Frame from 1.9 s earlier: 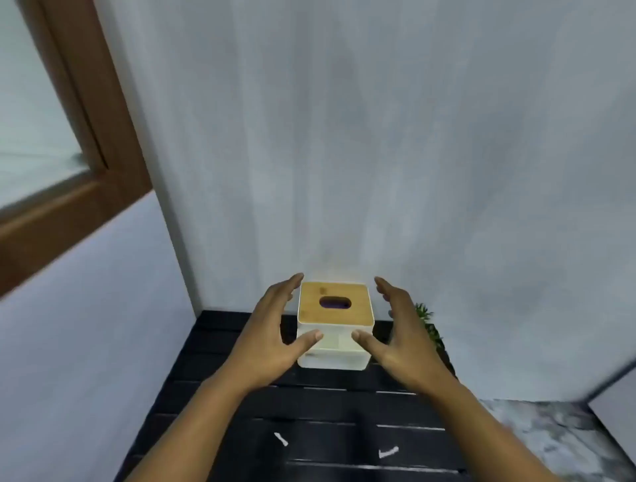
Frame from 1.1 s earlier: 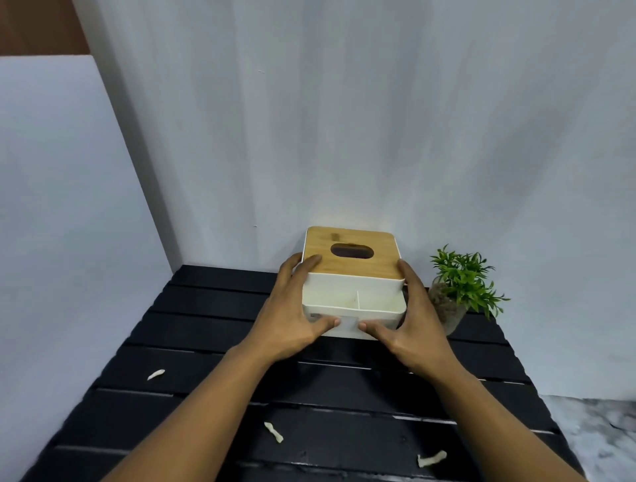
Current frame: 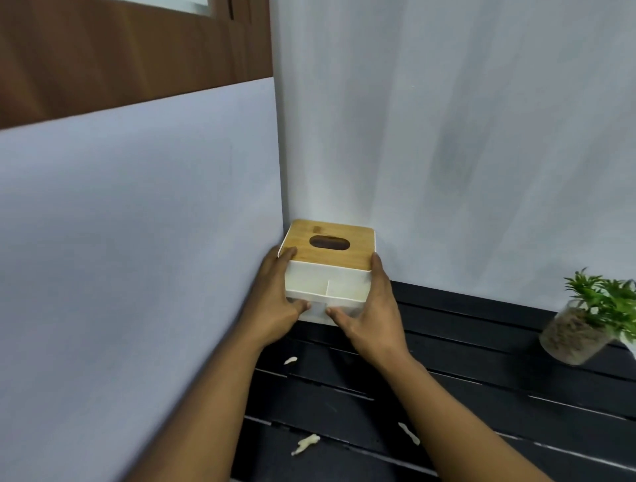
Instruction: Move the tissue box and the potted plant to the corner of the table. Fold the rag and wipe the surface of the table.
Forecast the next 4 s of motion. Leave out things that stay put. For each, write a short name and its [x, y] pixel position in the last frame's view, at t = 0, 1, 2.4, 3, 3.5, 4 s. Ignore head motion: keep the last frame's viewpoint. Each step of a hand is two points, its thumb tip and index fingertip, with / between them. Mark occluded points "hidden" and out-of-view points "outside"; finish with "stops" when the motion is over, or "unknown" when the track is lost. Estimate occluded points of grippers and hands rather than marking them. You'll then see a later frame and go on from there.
small potted plant: [590, 317] [590, 317] [409, 286] stops
left hand: [306, 303]/[294, 249] [443, 351]/[427, 295] [396, 377]/[384, 338] [420, 379]/[405, 341] outside outside
right hand: [326, 307]/[375, 250] [560, 365]/[580, 364] [388, 315]/[414, 288] [484, 362]/[496, 334] outside outside

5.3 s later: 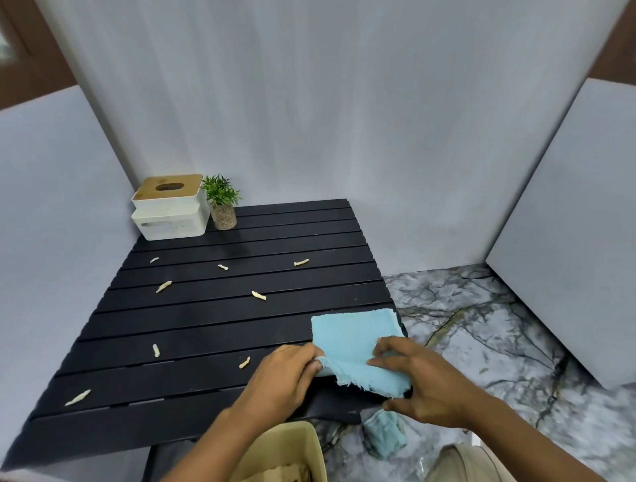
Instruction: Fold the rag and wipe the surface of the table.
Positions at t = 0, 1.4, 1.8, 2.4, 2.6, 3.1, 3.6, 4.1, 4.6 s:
light blue frayed rag: [358, 350] [347, 330] [357, 332] [359, 367] [359, 367] [346, 333] [343, 334] [317, 332] [312, 325]
left hand: [319, 358]/[322, 363] [321, 327]/[319, 304] [324, 345]/[323, 308] [323, 327]/[322, 299] [320, 323]/[322, 312] [304, 293]/[311, 291] [327, 337]/[318, 305] [303, 320]/[308, 303] [251, 310]/[253, 300]
right hand: [380, 402]/[365, 358] [369, 318]/[370, 298] [392, 327]/[389, 323] [370, 329]/[380, 313] [373, 324]/[374, 316] [364, 295]/[362, 283] [354, 284]/[356, 261] [332, 286]/[319, 275] [283, 329]/[298, 293]

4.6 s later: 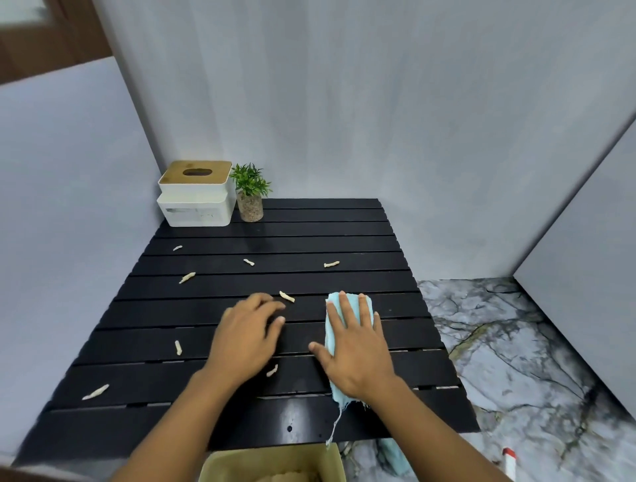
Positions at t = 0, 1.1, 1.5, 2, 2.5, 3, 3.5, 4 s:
light blue frayed rag: [348, 338] [386, 362] [386, 372] [383, 365] [381, 351] [367, 377] [359, 368] [365, 314]
left hand: [281, 315]/[283, 303] [264, 333]/[269, 310] [394, 415]/[381, 366] [371, 338]/[354, 297] [367, 328]/[355, 287] [350, 337]/[340, 314] [246, 326]/[252, 315] [263, 305]/[262, 285]
right hand: [314, 338]/[331, 299] [366, 339]/[364, 311] [411, 354]/[382, 340] [384, 325]/[384, 291] [393, 334]/[393, 301] [370, 372]/[366, 346] [355, 404]/[355, 368] [351, 294]/[352, 287]

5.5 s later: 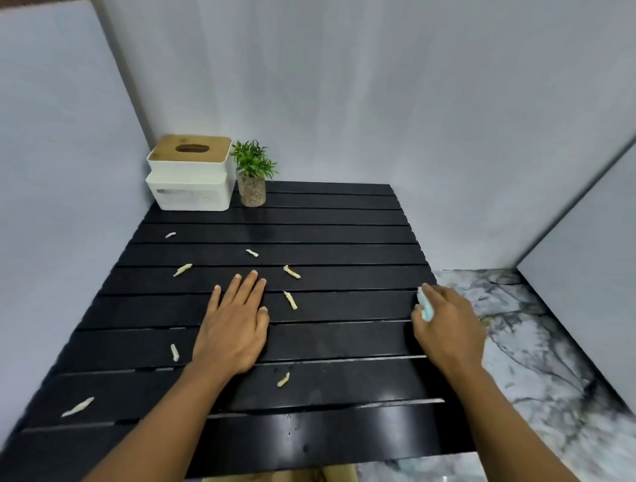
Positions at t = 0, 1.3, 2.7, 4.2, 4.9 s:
light blue frayed rag: [426, 306] [415, 380] [364, 368] [375, 220] [348, 212]
left hand: [262, 304]/[260, 274] [261, 306]/[259, 276] [262, 307]/[260, 277] [257, 269]/[248, 247] [257, 264]/[244, 236]
right hand: [419, 308]/[424, 288] [401, 374]/[407, 356] [357, 379]/[358, 354] [374, 215]/[371, 206] [345, 208]/[340, 200]

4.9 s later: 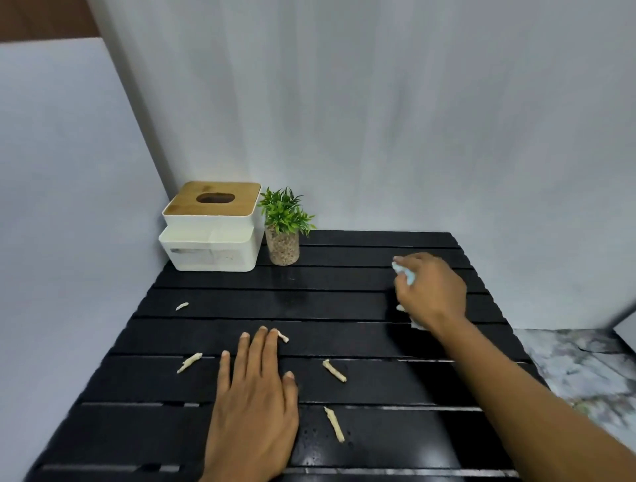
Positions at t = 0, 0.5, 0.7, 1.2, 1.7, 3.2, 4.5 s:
light blue frayed rag: [406, 278] [330, 304] [433, 267] [428, 251] [359, 267] [420, 355] outside
left hand: [286, 364]/[270, 319] [287, 372]/[274, 323] [289, 368]/[275, 325] [296, 343]/[276, 297] [299, 338]/[277, 293] outside/[252, 415] outside
right hand: [402, 274]/[394, 260] [328, 306]/[316, 291] [433, 272]/[427, 261] [428, 254]/[425, 245] [356, 271]/[345, 261] [421, 366]/[415, 340] outside

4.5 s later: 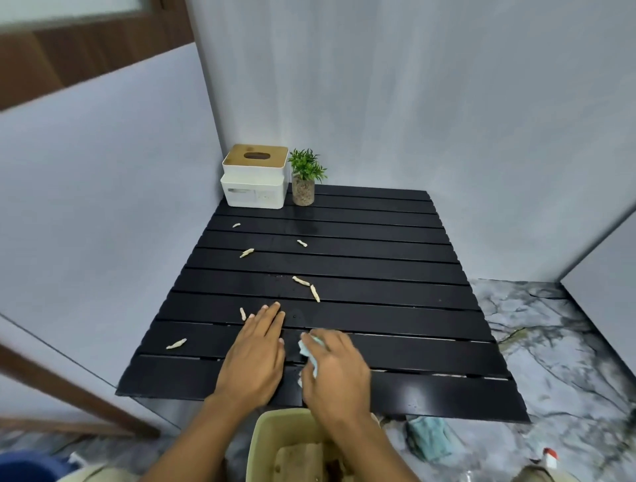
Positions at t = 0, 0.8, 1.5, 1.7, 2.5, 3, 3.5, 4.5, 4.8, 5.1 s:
light blue frayed rag: [309, 355] [313, 248] [324, 268] [335, 233] [328, 223] [330, 235] [319, 218] [283, 240] [246, 216] [272, 240]
left hand: [282, 332]/[282, 304] [285, 276]/[279, 249] [285, 276]/[280, 250] [280, 264]/[278, 242] [334, 220]/[332, 196] [340, 239]/[342, 221] [328, 220]/[331, 209] [289, 241]/[298, 233] [253, 218]/[261, 208] [278, 239]/[287, 229]
right hand: [305, 372]/[300, 344] [313, 248]/[303, 236] [323, 269]/[313, 255] [331, 231]/[329, 217] [365, 239]/[359, 227] [358, 237]/[360, 223] [358, 236]/[360, 222] [357, 237]/[360, 224] [335, 246]/[338, 229] [333, 246]/[337, 229]

